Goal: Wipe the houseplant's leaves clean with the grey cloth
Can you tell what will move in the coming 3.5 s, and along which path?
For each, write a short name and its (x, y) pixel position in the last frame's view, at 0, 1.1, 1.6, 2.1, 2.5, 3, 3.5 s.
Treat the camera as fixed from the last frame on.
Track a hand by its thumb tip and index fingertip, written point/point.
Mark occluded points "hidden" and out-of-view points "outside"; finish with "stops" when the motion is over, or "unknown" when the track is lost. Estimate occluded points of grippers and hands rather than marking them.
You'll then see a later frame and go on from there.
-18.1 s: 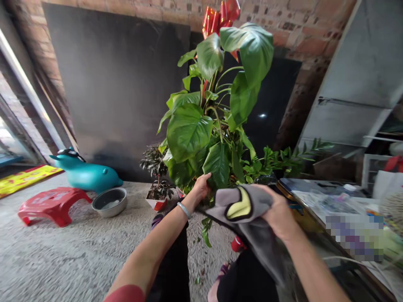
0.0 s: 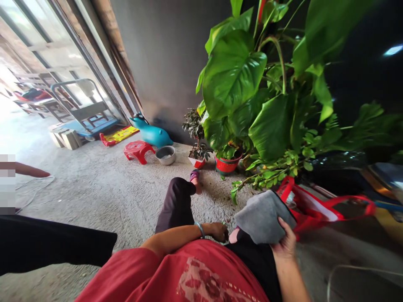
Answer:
grey and yellow cloth: (264, 217) (256, 210) (231, 139) (288, 46) (297, 122) (252, 166) (231, 151)
left hand: (223, 245)/(224, 242) (203, 142)/(202, 143) unknown
right hand: (276, 217)/(276, 212) (267, 201)/(269, 200) (237, 132)/(243, 130) (274, 83)/(281, 74) (308, 114)/(318, 113) (260, 160)/(266, 160) (240, 150)/(243, 149)

